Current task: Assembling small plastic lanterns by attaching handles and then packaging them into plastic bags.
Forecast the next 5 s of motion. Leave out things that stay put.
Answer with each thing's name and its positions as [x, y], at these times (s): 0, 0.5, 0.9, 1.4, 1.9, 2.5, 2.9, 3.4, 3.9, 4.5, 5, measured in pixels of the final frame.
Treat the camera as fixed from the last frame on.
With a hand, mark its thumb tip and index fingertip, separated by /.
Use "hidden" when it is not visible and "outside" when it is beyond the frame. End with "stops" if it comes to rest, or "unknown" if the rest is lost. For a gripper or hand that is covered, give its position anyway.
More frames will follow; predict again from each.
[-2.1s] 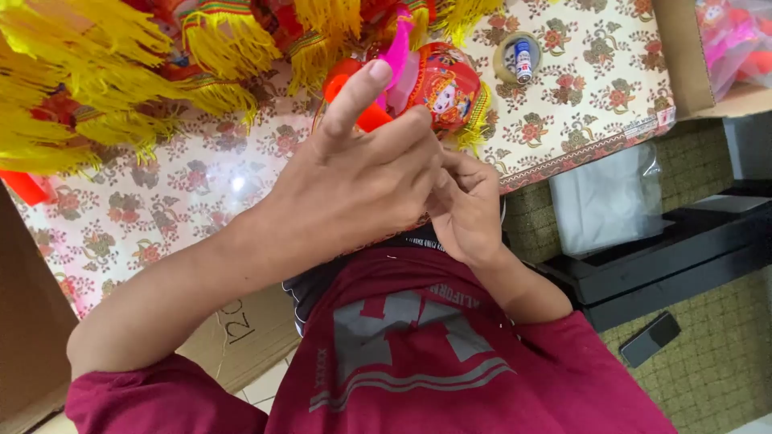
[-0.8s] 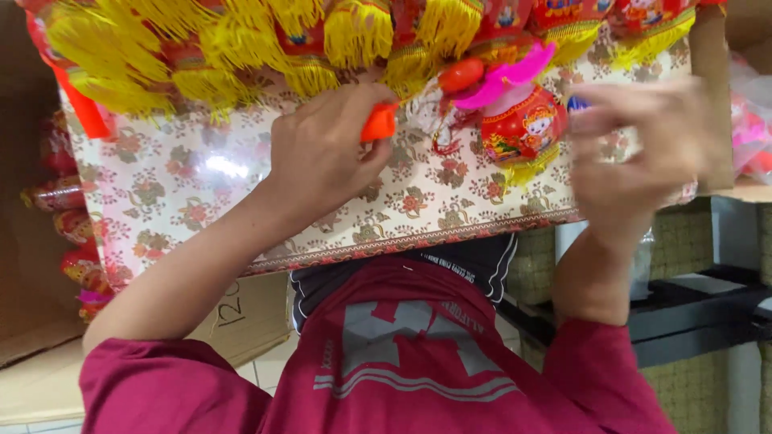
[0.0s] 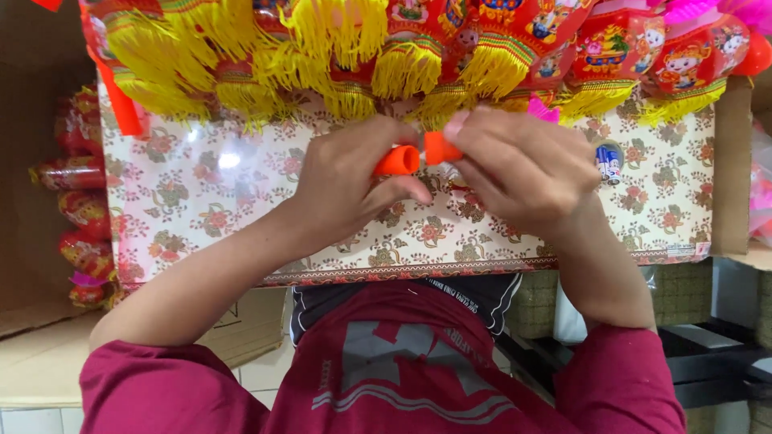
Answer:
red lantern with pink roof: [540, 118] [530, 128] [513, 128] [514, 125] [517, 124] [498, 170] [497, 172] [495, 178] [496, 179] [496, 176] [521, 158]
orange plastic handle tube: [396, 162] [414, 162] [409, 160] [386, 154] [397, 155] [405, 142] [396, 143] [395, 144] [395, 139] [406, 151] [421, 146]
left hand: [430, 200]/[416, 148] [416, 178]/[423, 137] [411, 164]/[418, 139] [404, 138]/[406, 139] [444, 174]/[391, 129] [422, 170]/[406, 114] [408, 161]/[389, 122] [393, 137]/[401, 122] [416, 163]/[402, 120] [388, 129]/[363, 161] [416, 153]/[403, 143]
right hand: [455, 132]/[457, 130] [441, 170]/[438, 149] [447, 158]/[433, 159] [432, 174]/[444, 153] [451, 164]/[450, 140] [486, 148]/[484, 118] [487, 158]/[485, 128] [493, 162]/[497, 127] [490, 157]/[495, 124] [478, 157]/[479, 137] [505, 209]/[551, 124]

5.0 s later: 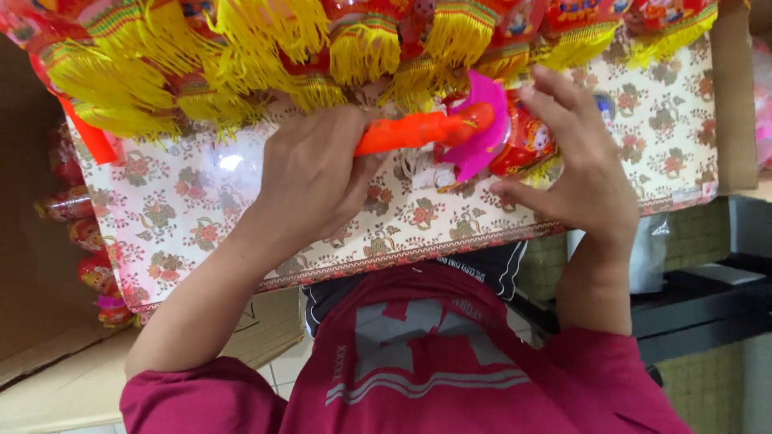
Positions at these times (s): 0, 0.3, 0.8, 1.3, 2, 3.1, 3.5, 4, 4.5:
red lantern with pink roof: [501, 128] [542, 119] [403, 119] [414, 131] [410, 129] [388, 148] [392, 145] [416, 148] [371, 160]
orange plastic handle tube: [388, 135] [381, 140] [271, 37] [276, 77] [283, 124] [255, 81] [266, 100] [279, 101] [245, 67]
crumpled white cloth: [425, 166] [425, 166] hidden hidden [437, 206] [452, 241] [450, 227] [509, 165] [484, 216]
left hand: [385, 144]/[370, 134] [424, 194]/[394, 132] [379, 183]/[361, 99] [388, 192]/[381, 98] [420, 213]/[391, 137] [384, 243]/[383, 177] [381, 225]/[383, 162] [316, 195]/[320, 154] [321, 195]/[326, 154]
right hand: [489, 184]/[521, 90] [528, 183]/[600, 104] [531, 161]/[511, 115] [479, 155]/[484, 146] [441, 216]/[431, 196] [435, 235]/[459, 241] [451, 227]/[448, 226] [501, 158]/[505, 161] [466, 230]/[481, 221]

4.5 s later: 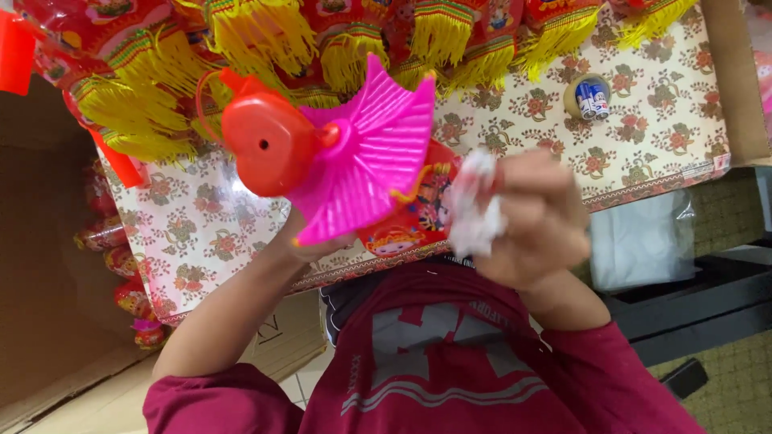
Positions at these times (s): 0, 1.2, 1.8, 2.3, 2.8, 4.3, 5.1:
red lantern with pink roof: [374, 166] [363, 156] [386, 164] [383, 153] [396, 137] [404, 188] [425, 166]
orange plastic handle tube: [251, 90] [238, 81] [269, 112] [279, 85] [291, 69] [316, 138] [339, 157]
crumpled white cloth: [475, 205] [455, 238] [480, 205] [490, 198] [423, 219] [485, 262] [511, 175]
left hand: [329, 204]/[331, 164] [327, 203]/[330, 164] [333, 197]/[335, 159] [335, 195]/[336, 156] [373, 185]/[371, 128] [365, 224]/[364, 151] [411, 186]/[401, 154]
right hand: [457, 218]/[473, 210] [460, 252]/[465, 225] [490, 196]/[472, 176] [500, 214]/[474, 160] [450, 227]/[422, 232] [476, 224]/[481, 194] [506, 199]/[524, 189]

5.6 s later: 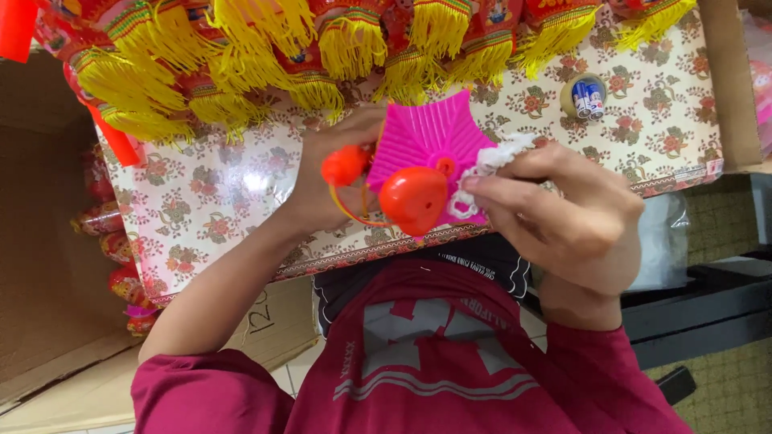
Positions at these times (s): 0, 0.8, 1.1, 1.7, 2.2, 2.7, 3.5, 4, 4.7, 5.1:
red lantern with pink roof: [428, 163] [417, 156] [429, 164] [430, 188] [434, 199] [427, 203] [434, 224] [439, 238] [406, 118] [415, 137]
orange plastic handle tube: [347, 164] [329, 170] [346, 188] [365, 212] [375, 218] [371, 221] [382, 215] [386, 217] [324, 137] [341, 163]
crumpled white cloth: [485, 175] [478, 165] [534, 165] [466, 200] [467, 200] [461, 198] [441, 191] [424, 206] [489, 168] [457, 183]
left hand: [401, 198]/[412, 133] [382, 184]/[390, 124] [394, 199]/[409, 139] [418, 220]/[429, 158] [423, 203]/[439, 168] [418, 216]/[436, 174] [425, 232]/[423, 177] [419, 229]/[427, 185] [405, 175]/[374, 108] [414, 169]/[391, 127]
right hand: [480, 179]/[472, 181] [467, 169]/[472, 164] [563, 147]/[570, 138] [473, 172]/[479, 174] [464, 184]/[464, 181] [444, 181]/[459, 178] [430, 162]/[439, 166] [408, 191]/[399, 187] [519, 131]/[519, 125] [453, 165]/[455, 160]

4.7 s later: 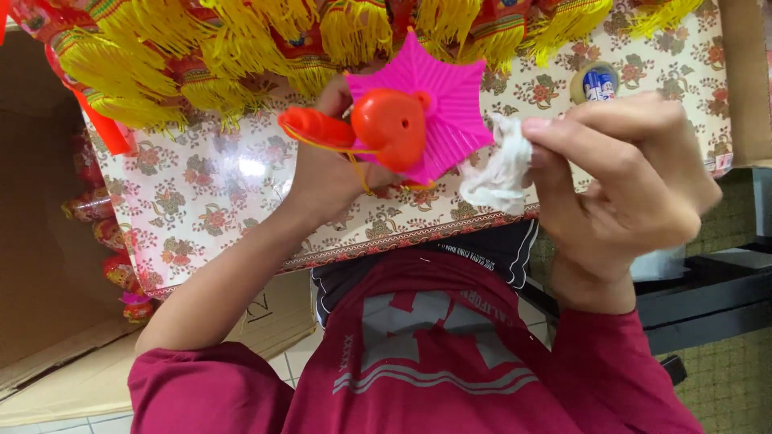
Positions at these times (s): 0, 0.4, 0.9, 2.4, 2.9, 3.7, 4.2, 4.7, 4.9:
red lantern with pink roof: [413, 111] [421, 131] [418, 123] [383, 109] [447, 112] outside outside outside outside
orange plastic handle tube: [326, 130] [343, 157] [344, 160] [280, 136] [352, 133] [754, 177] [766, 175] [752, 160] outside
crumpled white cloth: [499, 166] [463, 180] [467, 192] [461, 123] [452, 116] [437, 104] stops
clear plastic bag: hidden hidden hidden hidden hidden hidden hidden [687, 279] outside
left hand: [411, 172]/[378, 99] [420, 165]/[397, 120] [423, 177]/[385, 133] [332, 118]/[341, 122] [393, 153]/[402, 144] [763, 236]/[771, 196] outside/[771, 196] outside/[751, 173] outside
right hand: [537, 129]/[537, 123] [462, 162]/[464, 157] [466, 165]/[466, 172] [476, 115]/[476, 111] [478, 181]/[522, 113] outside [635, 231]/[636, 234] [652, 233]/[669, 247] outside

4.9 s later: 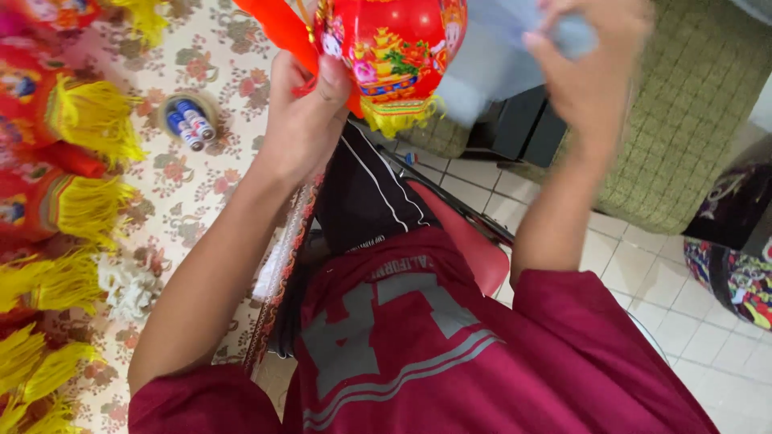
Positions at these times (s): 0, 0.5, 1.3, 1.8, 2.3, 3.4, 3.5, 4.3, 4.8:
red lantern with pink roof: [392, 42] [277, 26] [92, 61] [5, 141] [365, 246] [341, 185] [322, 183] [355, 291] [445, 197]
orange plastic handle tube: [289, 30] [20, 24] outside outside [156, 238] [285, 98] [256, 101] hidden hidden
clear plastic bag: [513, 54] [521, 65] [366, 248] [449, 171] [411, 236] [421, 192] [410, 183] [370, 240] [476, 141]
left hand: [329, 65]/[352, 52] [132, 76]/outside outside outside [272, 342]/[283, 199] [300, 169]/[298, 109] [285, 154]/[286, 99] [209, 277]/[255, 97] [396, 157]/[370, 61]
right hand: [527, 35]/[539, 33] [500, 117]/[493, 162] [438, 157]/[419, 142] [475, 119]/[500, 105] [499, 40]/[502, 104] [431, 36]/[447, 58] [449, 57]/[450, 48] [550, 147]/[548, 171] outside

